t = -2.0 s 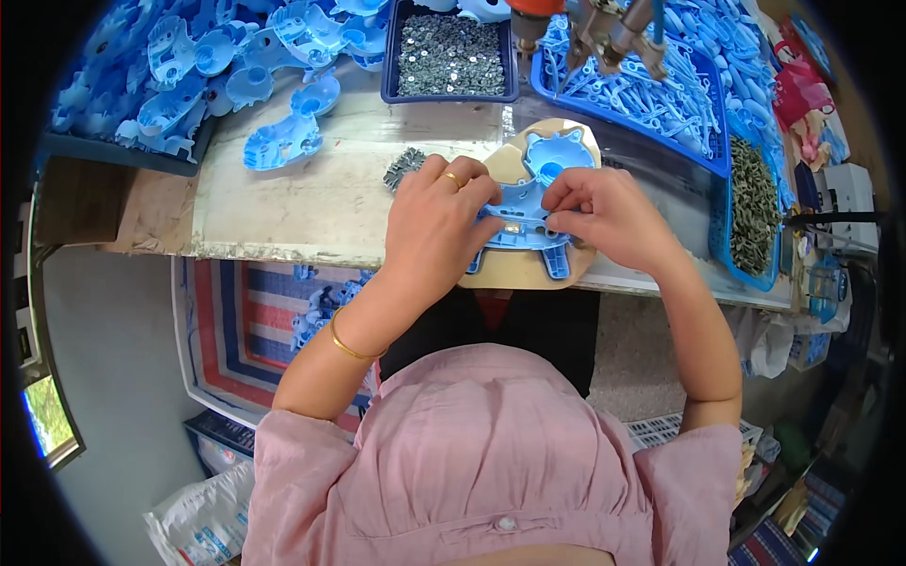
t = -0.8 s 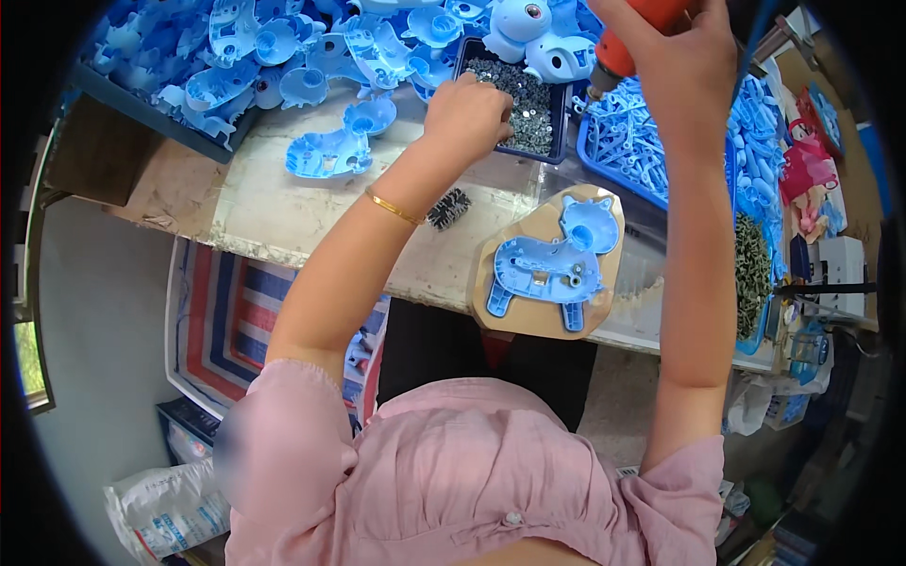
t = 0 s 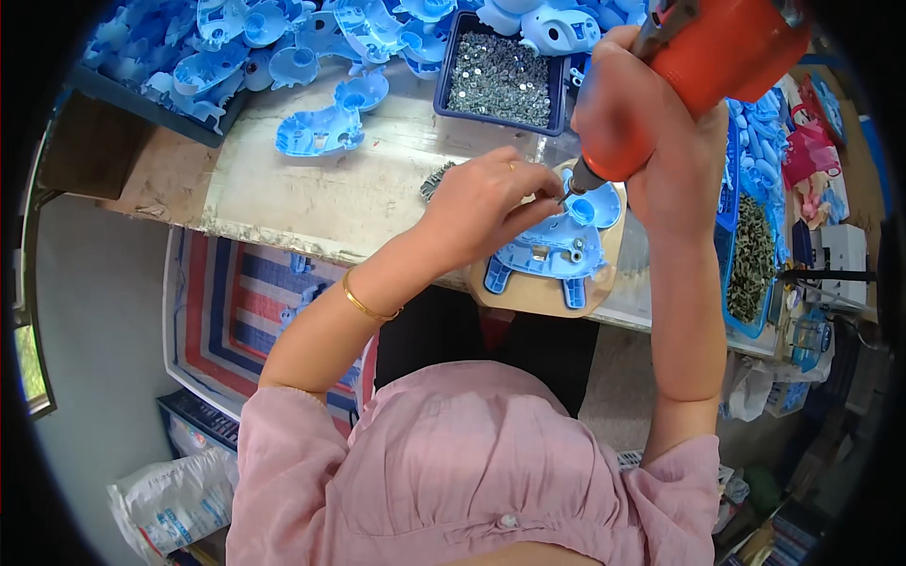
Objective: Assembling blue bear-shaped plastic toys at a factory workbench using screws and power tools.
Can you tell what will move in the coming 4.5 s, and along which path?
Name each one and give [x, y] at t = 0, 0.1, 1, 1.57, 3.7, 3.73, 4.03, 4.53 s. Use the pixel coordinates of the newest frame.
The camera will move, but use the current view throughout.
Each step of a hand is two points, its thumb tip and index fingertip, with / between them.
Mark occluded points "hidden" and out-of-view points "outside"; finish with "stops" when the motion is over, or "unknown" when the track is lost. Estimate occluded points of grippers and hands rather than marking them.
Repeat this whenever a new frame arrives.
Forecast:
orange electric screwdriver: [694, 68] [694, 74] [644, 116] [637, 128] outside stops
metal pneumatic screwdriver with blue hose: hidden hidden hidden hidden [733, 139] [731, 129] outside outside
blue bear half-shell with legs: [555, 245] [555, 245] [555, 245] [555, 245] [561, 238] [560, 239] [362, 303] hidden
left hand: [554, 211]/[550, 194] [556, 215]/[552, 199] [527, 271]/[529, 190] [524, 268]/[527, 194] [547, 285]/[554, 271] [546, 288]/[553, 272] [336, 372]/[330, 340] [416, 322]/[423, 262]
right hand: [609, 56]/[597, 47] [613, 59]/[601, 52] [536, 142]/[534, 136] [527, 150]/[534, 155] unknown

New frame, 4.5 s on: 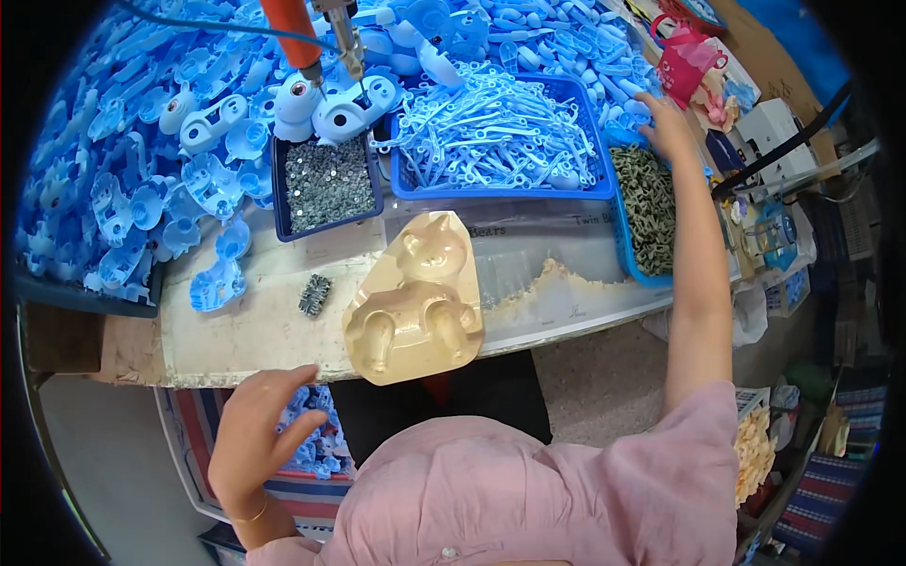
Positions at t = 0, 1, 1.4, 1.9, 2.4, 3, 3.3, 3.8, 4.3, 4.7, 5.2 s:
blue bear half-shell: [219, 277] [219, 277] [219, 277] [219, 277] [219, 277] [413, 307] [410, 296] [422, 289] [423, 300] stops
blue toy leg piece: hidden [507, 268] [422, 317] [360, 336] [362, 366] stops
blue toy leg piece: hidden hidden hidden [530, 209] [451, 330] [456, 344] stops
left hand: [320, 419]/[307, 371] [500, 306]/[497, 247] [429, 336]/[431, 303] [393, 366]/[386, 336] [270, 315]/[258, 288] [412, 361]/[421, 337] [388, 355]/[363, 301] [401, 349]/[389, 293] [406, 345]/[400, 304] [405, 345]/[398, 307] [420, 344]/[419, 309]
right hand: [650, 127]/[641, 102] [535, 256]/[531, 242] [622, 113]/[637, 106] [547, 192]/[537, 180] [457, 315]/[446, 290] [464, 278]/[456, 266] [442, 342]/[408, 329] [446, 343]/[412, 336] [553, 156]/[553, 145] [567, 139]/[562, 130] [587, 178]/[580, 170]

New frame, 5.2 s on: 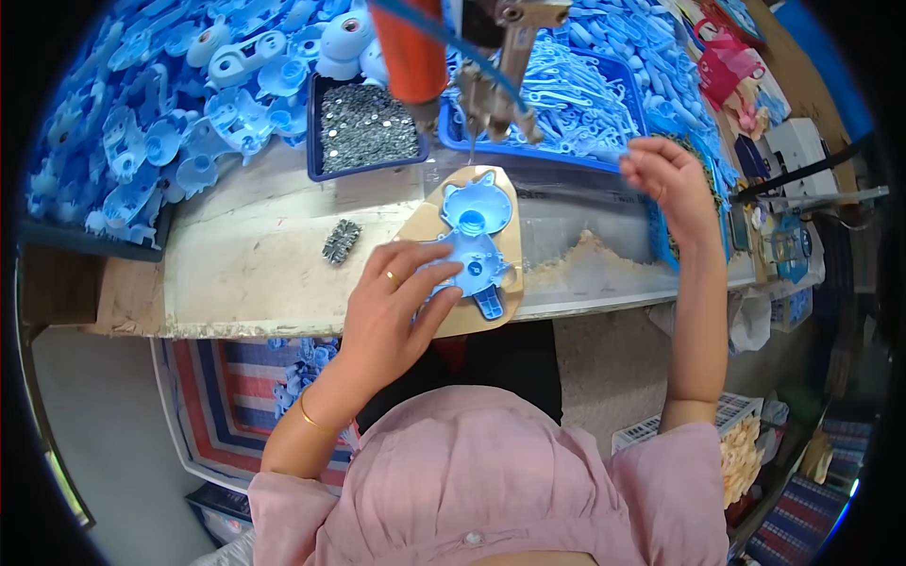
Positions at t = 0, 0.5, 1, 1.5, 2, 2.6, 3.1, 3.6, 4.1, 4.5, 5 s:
orange electric screwdriver: [412, 50] [412, 50] [412, 50] [412, 50] [412, 50] [412, 50] [412, 50] [412, 50] [425, 34] [438, 20] [453, 5]
thin blue linkage rod: hidden [450, 242] [446, 260] [480, 279] [473, 291] [462, 287] [442, 263] stops
left hand: [452, 302]/[456, 264] [447, 233]/[465, 235] [451, 249]/[469, 243] [485, 286]/[479, 270] [486, 292]/[466, 282] [476, 296]/[467, 281] [427, 278]/[415, 247] [426, 278]/[417, 257] [424, 271]/[413, 266] [364, 149]/[349, 148] [381, 140]/[366, 136]
right hand: [631, 154]/[623, 146] [654, 218]/[654, 204] [702, 196]/[702, 191] [610, 213]/[600, 193] [498, 267]/[491, 262] [491, 287]/[481, 266] [482, 257]/[478, 235] [482, 264]/[476, 247] [473, 247]/[465, 231] outside [368, 17]/outside

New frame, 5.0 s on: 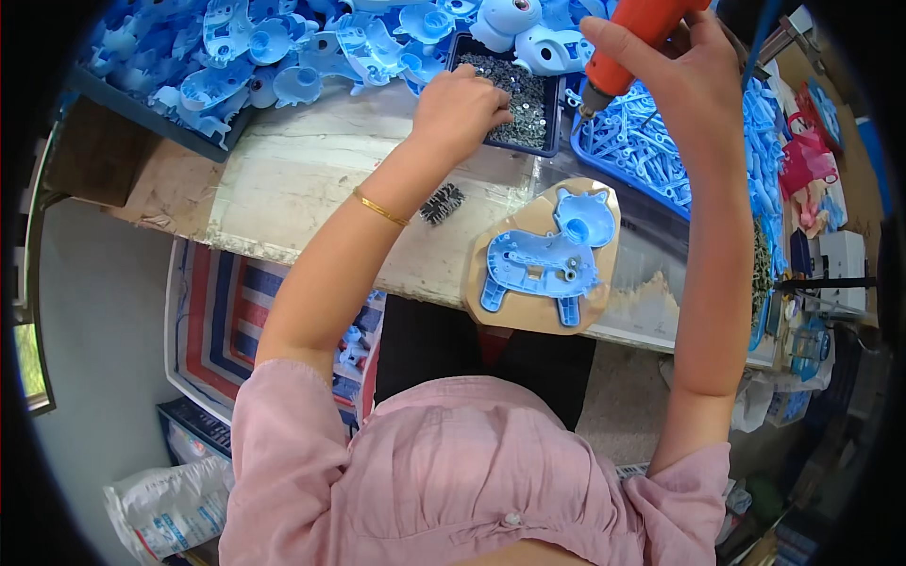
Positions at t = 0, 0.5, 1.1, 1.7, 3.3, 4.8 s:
orange electric screwdriver: [637, 35] [680, 79] [671, 101] [622, 127] hidden outside
metal pneumatic screwdriver with blue hose: hidden hidden hidden hidden [739, 128] outside
blue bear half-shell: [546, 259] [546, 259] [546, 259] [546, 259] [546, 259] [326, 324]
left hand: [507, 123]/[493, 112] [561, 216]/[543, 192] [566, 252]/[544, 227] [527, 290]/[520, 214] [549, 312]/[554, 264] [301, 376]/[288, 333]
right hand: [596, 18]/outside [658, 132]/[668, 38] [581, 119]/[588, 69] [524, 168]/[532, 132] [799, 76]/[763, 11] [726, 91]/[718, 81]

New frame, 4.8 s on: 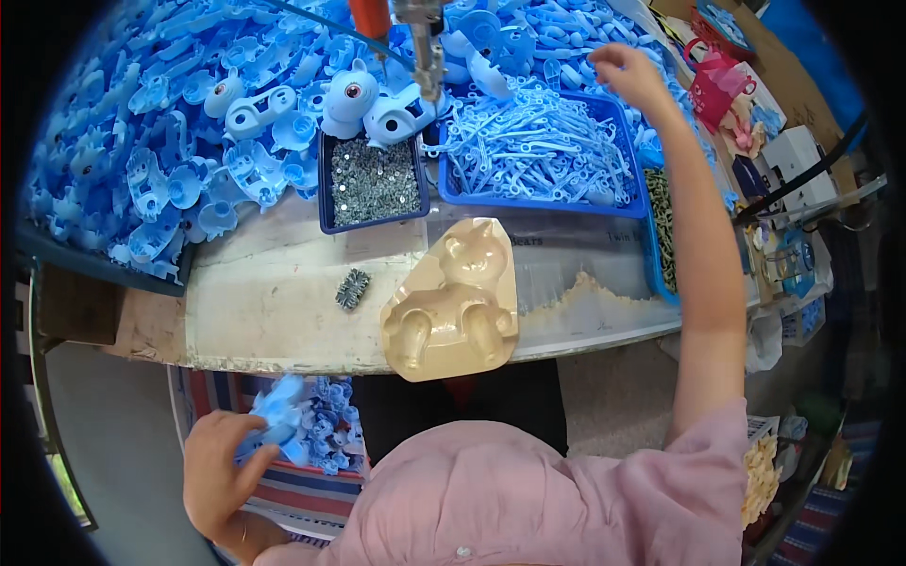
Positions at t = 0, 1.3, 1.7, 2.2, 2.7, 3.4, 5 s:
blue bear half-shell: [256, 173] [256, 173] [256, 173] [256, 173] [256, 173] [256, 173] [449, 299]
blue toy leg piece: hidden hidden [512, 272] [484, 300] [486, 331] hidden hidden
blue toy leg piece: hidden hidden hidden hidden [578, 211] [414, 344] [406, 360]
left hand: [277, 458]/[259, 426] [506, 354]/[523, 320] [500, 316]/[507, 277] [480, 344]/[480, 313] [496, 374]/[491, 348] [345, 271]/[337, 253] [424, 354]/[410, 294]
right hand: [592, 63]/[582, 56] [606, 103]/[598, 102] [566, 132]/[557, 148] [559, 80]/[556, 65] [565, 187]/[565, 174] [428, 347]/[417, 312] [477, 346]/[442, 337]

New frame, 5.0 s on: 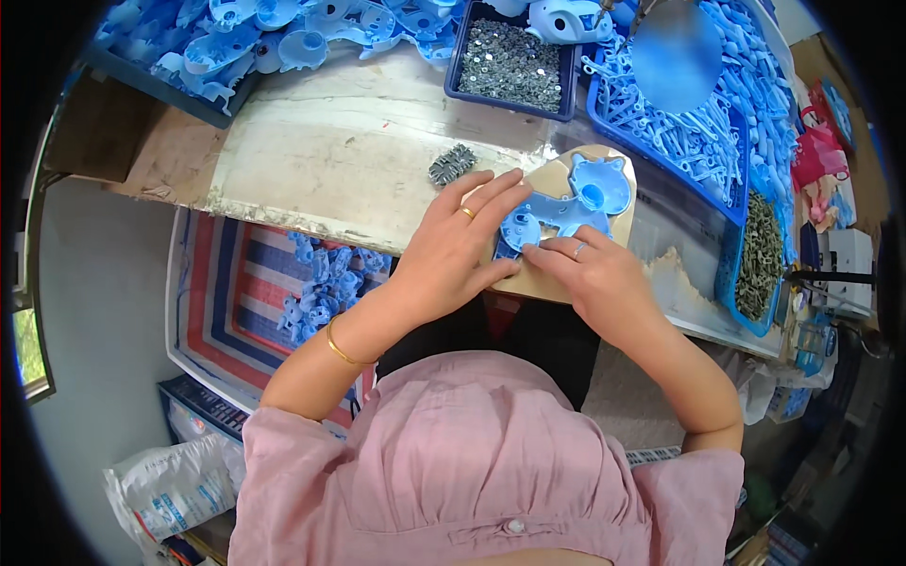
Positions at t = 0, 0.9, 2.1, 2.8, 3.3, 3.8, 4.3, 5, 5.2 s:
thin blue linkage rod: hidden [678, 173] [597, 226] [597, 250] [582, 242] [552, 224] stops
left hand: [507, 264]/[528, 192] [562, 241]/[577, 174] [600, 232]/[595, 234] [611, 259]/[596, 243] [585, 264]/[581, 240] [532, 233]/[538, 194] [528, 232]/[532, 213] [533, 186]/[513, 176] [510, 102]/[494, 95]
right hand: [565, 275]/[533, 252] [695, 177]/[698, 169] [759, 250]/[770, 251] [630, 242]/[623, 236] [608, 258]/[609, 236] [590, 230]/[595, 218] [585, 243]/[583, 231] outside unknown

